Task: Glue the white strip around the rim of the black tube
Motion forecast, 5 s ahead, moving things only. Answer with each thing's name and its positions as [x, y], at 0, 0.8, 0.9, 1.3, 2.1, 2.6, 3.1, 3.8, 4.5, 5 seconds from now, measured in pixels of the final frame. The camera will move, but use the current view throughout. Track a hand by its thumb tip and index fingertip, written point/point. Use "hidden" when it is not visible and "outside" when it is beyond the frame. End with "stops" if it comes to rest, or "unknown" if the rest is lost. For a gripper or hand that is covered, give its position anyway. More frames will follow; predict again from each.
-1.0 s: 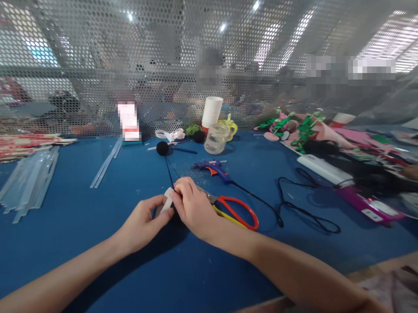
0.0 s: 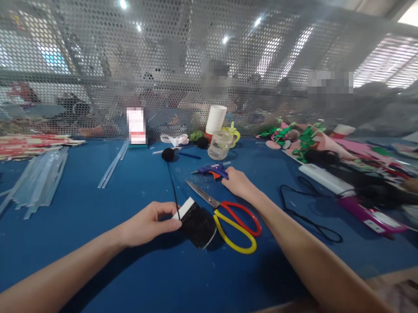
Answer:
black yarn-wrapped tube with white rim: [195, 223] [178, 198] [178, 198] [177, 197] [178, 197] stops
blue hot glue gun: [215, 171] [210, 193] [210, 193] [208, 199] [208, 200] [210, 200] [213, 193] [213, 193] [214, 192] [214, 188]
left hand: [182, 222]/[179, 230] [171, 200]/[163, 210] [172, 199]/[163, 210] [172, 199]/[164, 210] [172, 199]/[165, 210] [172, 200]/[166, 210] [172, 200]/[168, 208] [171, 202]/[174, 207] [172, 202]/[172, 208] [171, 203]/[176, 206]
right hand: [224, 179]/[223, 176] [205, 203]/[209, 210] [205, 202]/[206, 207] [204, 207]/[208, 209] [207, 207]/[210, 211] [208, 208]/[211, 210] [209, 202]/[208, 203] [210, 202]/[212, 208] [210, 202]/[212, 208] [210, 201]/[223, 210]

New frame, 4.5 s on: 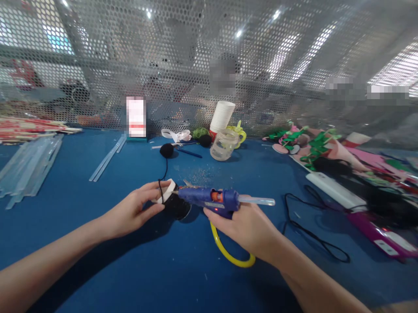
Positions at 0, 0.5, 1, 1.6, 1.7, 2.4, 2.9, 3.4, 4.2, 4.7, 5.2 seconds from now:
blue hot glue gun: [212, 199] [213, 194] [212, 186] [214, 189] [214, 189] [213, 190] [212, 195] [212, 194] [213, 195] [211, 188] [213, 182]
right hand: [207, 208]/[209, 215] [207, 207]/[221, 219] [206, 197]/[211, 207] [207, 200]/[212, 209] [207, 200]/[213, 210] [207, 201]/[213, 211] [208, 208]/[219, 217] [208, 205]/[218, 213] [207, 207]/[219, 219] [206, 197]/[214, 209] [206, 195]/[214, 206]

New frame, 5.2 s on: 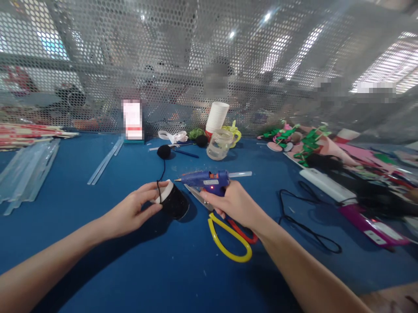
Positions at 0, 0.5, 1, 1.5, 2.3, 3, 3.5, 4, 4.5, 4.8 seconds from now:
black yarn-wrapped tube with white rim: [174, 201] [173, 203] [175, 207] [174, 207] [177, 214] [182, 216] [180, 210] [175, 209] stops
blue hot glue gun: [208, 181] [212, 172] hidden hidden [219, 178] stops
black yarn strand: [163, 172] [163, 172] [163, 172] [175, 184] [185, 182] [179, 177] [180, 175] [177, 179] stops
left hand: [161, 204]/[159, 211] [161, 208]/[160, 214] [161, 212]/[168, 215] [163, 210]/[169, 209] [166, 213]/[171, 218] [166, 217]/[166, 226] [171, 225]/[176, 213] [174, 211]/[171, 217] [173, 214]/[168, 220] [174, 217]/[172, 220]
right hand: [203, 194]/[211, 204] [210, 173]/[214, 184] [180, 171]/[186, 185] [175, 171]/[175, 178] [187, 179]/[191, 187] [182, 184]/[187, 195] [186, 182]/[190, 192] [179, 190]/[178, 194] [178, 193]/[175, 190] [175, 195]/[173, 193]

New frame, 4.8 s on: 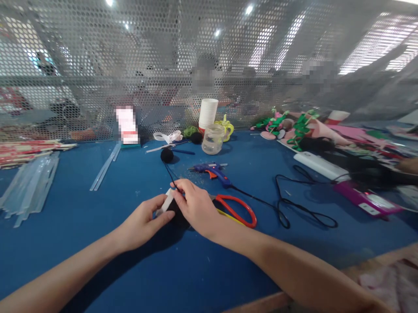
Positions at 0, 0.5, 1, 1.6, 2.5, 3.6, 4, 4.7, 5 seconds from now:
black yarn-wrapped tube with white rim: [174, 207] [172, 200] [170, 201] [176, 202] [175, 205] [172, 199] stops
blue hot glue gun: [213, 170] [213, 170] [213, 170] [205, 169] [203, 172] [201, 190] [200, 195] [201, 194] [203, 191]
black yarn strand: [172, 177] [172, 176] [170, 177] [163, 173] stops
left hand: [174, 211]/[173, 214] [169, 207]/[168, 211] [171, 210]/[171, 213] [169, 202]/[168, 215] [167, 197]/[170, 203] [165, 197]/[166, 207] stops
right hand: [174, 191]/[172, 190] [175, 190]/[175, 194] [172, 192]/[171, 195] [210, 172]/[210, 173] [204, 191]/[200, 190] [195, 201]/[204, 211] [197, 203]/[200, 209] [198, 202]/[197, 206] [200, 203]/[197, 205]

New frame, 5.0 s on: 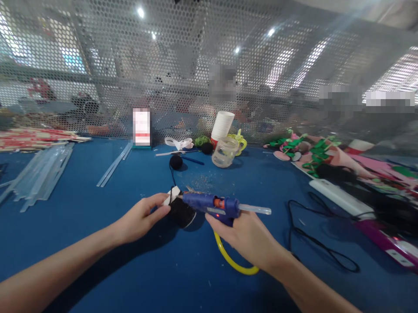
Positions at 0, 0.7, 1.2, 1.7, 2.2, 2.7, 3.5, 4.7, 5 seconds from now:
blue hot glue gun: [214, 205] [216, 199] [215, 202] [211, 210] [218, 195] [218, 194] [219, 196] [216, 191] [223, 178]
right hand: [209, 217]/[205, 218] [211, 210]/[220, 222] [210, 212]/[221, 225] [207, 220]/[213, 227] [211, 208]/[223, 220] [211, 207]/[226, 220] [211, 210]/[217, 219] [210, 202]/[219, 215] [219, 185]/[221, 187]

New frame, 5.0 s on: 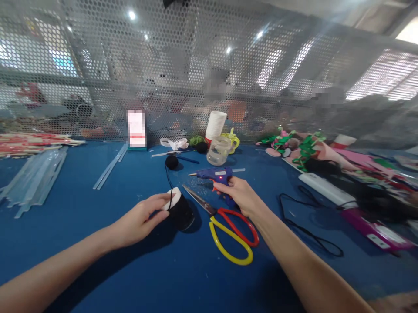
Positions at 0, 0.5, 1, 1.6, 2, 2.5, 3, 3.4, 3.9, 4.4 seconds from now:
black yarn-wrapped tube with white rim: [180, 210] [180, 215] [180, 223] [181, 229] [181, 236] [177, 225] [177, 227] [179, 227] [179, 223] [176, 226]
black yarn strand: [169, 180] [169, 180] [171, 178] [179, 196] [177, 190] [186, 182] stops
left hand: [168, 211]/[171, 216] [169, 221]/[175, 225] [170, 223]/[177, 224] [172, 223]/[178, 227] [171, 227]/[179, 231] [170, 216]/[161, 228] [170, 218]/[172, 228] [167, 219]/[178, 223] [167, 212]/[174, 217] [182, 214]/[176, 222]
right hand: [213, 183]/[215, 185] [215, 182]/[213, 184] [167, 197]/[174, 210] [186, 199]/[190, 208] [178, 191]/[172, 206] [188, 202]/[194, 210] [189, 203]/[195, 210] [190, 201]/[195, 209] [189, 203]/[196, 208] [184, 208]/[193, 215]

